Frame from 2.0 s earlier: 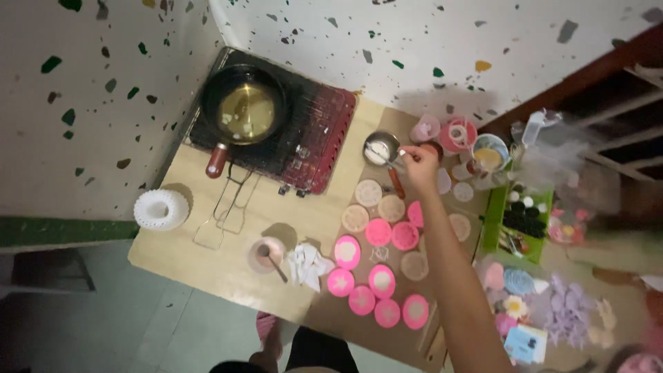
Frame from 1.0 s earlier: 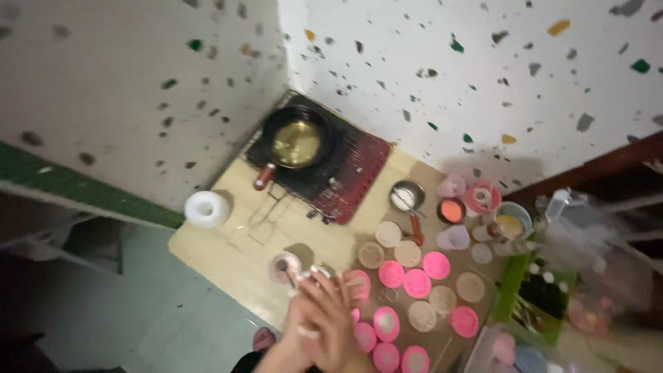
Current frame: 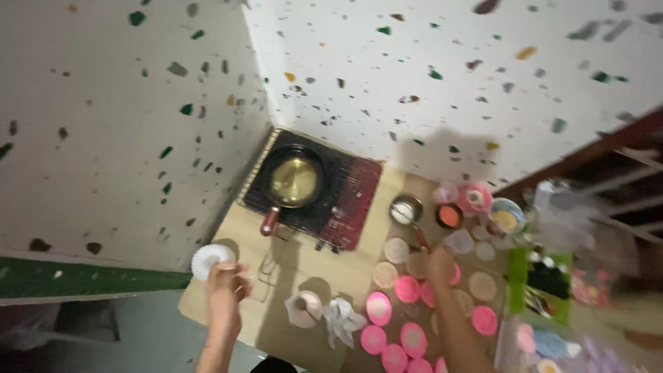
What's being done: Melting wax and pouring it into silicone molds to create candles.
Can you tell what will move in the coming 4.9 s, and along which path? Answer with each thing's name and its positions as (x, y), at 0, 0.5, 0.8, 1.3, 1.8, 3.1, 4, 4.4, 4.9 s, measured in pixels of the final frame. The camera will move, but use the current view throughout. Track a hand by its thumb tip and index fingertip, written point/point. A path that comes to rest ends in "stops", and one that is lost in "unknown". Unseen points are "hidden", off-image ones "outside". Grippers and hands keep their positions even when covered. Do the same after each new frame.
black frying pan with wooden handle: (293, 177) (282, 174) (280, 174) (269, 177) (252, 183) stops
small steel saucepan with wooden handle: (405, 210) (393, 194) (369, 174) (316, 163) (305, 157) stops
slim metal stirring spoon: (410, 220) (397, 201) (390, 192) (331, 178) (316, 170) stops
left hand: (235, 272)/(232, 268) (270, 225)/(267, 227) (270, 226)/(264, 229) (256, 232)/(251, 237) (242, 239)/(236, 242) stops
right hand: (425, 250)/(434, 255) (415, 236)/(410, 245) (393, 227)/(391, 230) (332, 214)/(335, 219) (314, 203)/(316, 210) (327, 241)/(344, 243) (346, 248)/(341, 243) (347, 251)/(343, 248) (348, 251)/(342, 250)

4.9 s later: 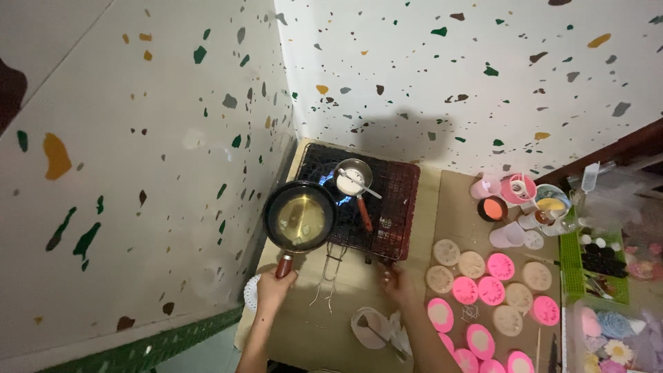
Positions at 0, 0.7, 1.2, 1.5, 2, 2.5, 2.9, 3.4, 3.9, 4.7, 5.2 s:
black frying pan with wooden handle: (299, 217) (299, 217) (301, 217) (296, 220) (288, 229) (280, 237) (297, 224) (301, 223) (301, 223) (305, 222) (306, 226)
small steel saucepan with wooden handle: (352, 177) (351, 182) (355, 191) (355, 191) (355, 191) (355, 191) (355, 191) (351, 189) (360, 185) (355, 182) (353, 180)
slim metal stirring spoon: (360, 185) (360, 185) (364, 192) (434, 227) (569, 294) (543, 283) (523, 273) stops
left hand: (294, 272)/(290, 279) (293, 275)/(288, 281) (294, 275)/(287, 281) (291, 277)/(284, 277) (284, 286)/(276, 285) (279, 289)/(271, 281) (294, 283)/(279, 272) (298, 280)/(287, 278) (298, 278)/(288, 279) (298, 278)/(294, 281) (303, 282)/(298, 287)
right hand: (395, 265)/(388, 264) (358, 225)/(366, 218) (377, 200)/(381, 201) (474, 233)/(474, 236) (576, 292)/(568, 291) (531, 310)/(528, 315) (475, 302)/(472, 302) (368, 237)/(369, 233) (388, 227)/(381, 230) (381, 227)/(380, 223) (399, 368)/(402, 343)

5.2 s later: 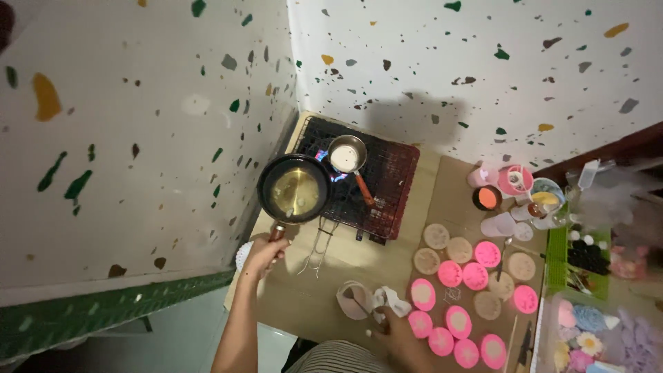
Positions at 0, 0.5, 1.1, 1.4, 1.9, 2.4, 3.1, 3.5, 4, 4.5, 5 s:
metal spoon with round bowl: (359, 304) (333, 263) (296, 208) (306, 178) (312, 186) (332, 179) (363, 148) (330, 177) (329, 180) (366, 150) (368, 155)
right hand: (372, 331)/(378, 309) (365, 245)/(364, 237) (321, 205)/(316, 205) (323, 183)/(322, 176) (342, 192)/(335, 191) (366, 187)/(359, 184) (380, 164)/(379, 158) (354, 181)/(350, 180) (362, 182)/(355, 182) (395, 156)/(389, 155) (390, 166)/(385, 162)

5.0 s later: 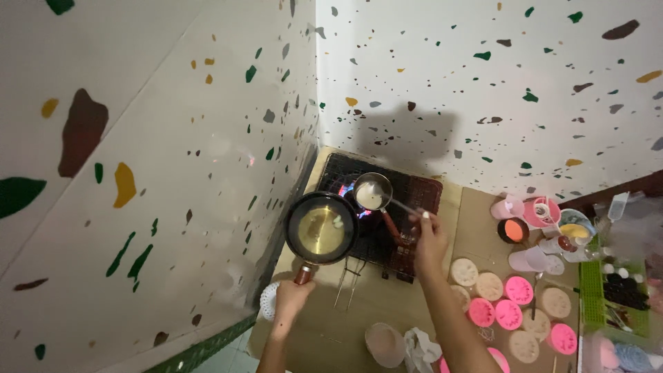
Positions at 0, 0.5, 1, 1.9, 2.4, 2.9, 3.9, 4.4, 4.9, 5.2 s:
metal spoon with round bowl: (398, 203) (353, 231) (392, 200) (356, 239) (349, 228) (339, 240) (358, 232) (386, 206) stops
right hand: (421, 215)/(415, 210) (385, 233)/(377, 231) (423, 206)/(416, 205) (377, 238)/(373, 237) (373, 236)/(368, 232) (370, 243)/(363, 240) (392, 238)/(384, 234) (421, 217)/(414, 213) (404, 217)/(401, 211) (395, 218)/(394, 211)

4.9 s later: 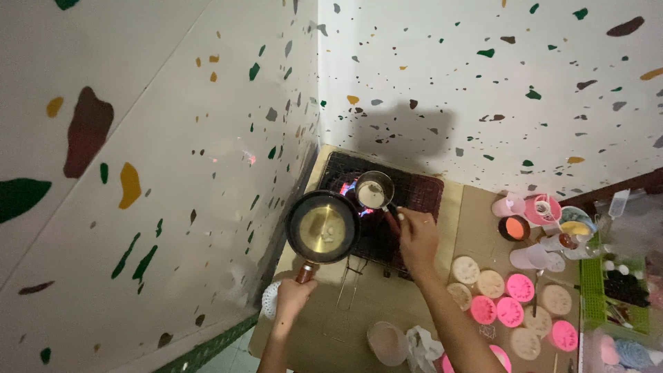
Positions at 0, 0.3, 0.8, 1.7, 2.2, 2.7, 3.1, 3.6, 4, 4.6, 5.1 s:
metal spoon with round bowl: (386, 201) (383, 200) (383, 201) (381, 200) (354, 234) (360, 229) (374, 215) (392, 196) (364, 221) (361, 226) (392, 199)
right hand: (402, 215)/(400, 210) (394, 217)/(392, 210) (392, 214)/(392, 209) (397, 218)/(395, 210) (381, 235)/(375, 234) (394, 232)/(386, 231) (412, 220)/(404, 219) (412, 210)/(408, 204) (391, 228)/(385, 225) (395, 229)/(388, 228) (424, 207)/(417, 205)

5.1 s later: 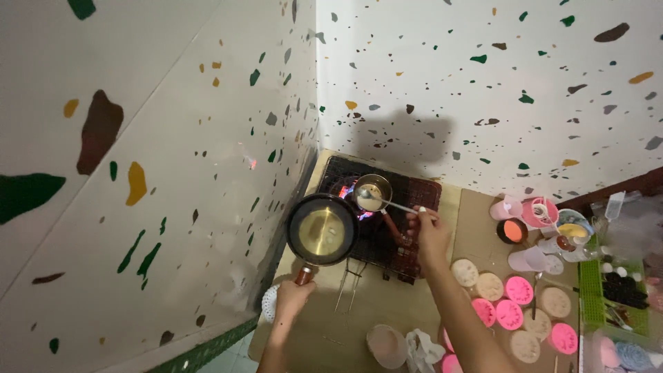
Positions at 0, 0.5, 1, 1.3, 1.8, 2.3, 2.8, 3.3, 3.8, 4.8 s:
metal spoon with round bowl: (391, 203) (388, 205) (356, 223) (355, 225) (360, 223) (395, 198) (396, 203) (358, 227) (363, 231) (379, 204)
right hand: (422, 211)/(415, 209) (406, 220)/(403, 213) (380, 229)/(375, 226) (387, 230)/(380, 228) (396, 226)/(387, 226) (425, 206)/(418, 206) (421, 217)/(414, 212) (385, 233)/(377, 229) (398, 231)/(388, 233) (394, 216)/(392, 209)

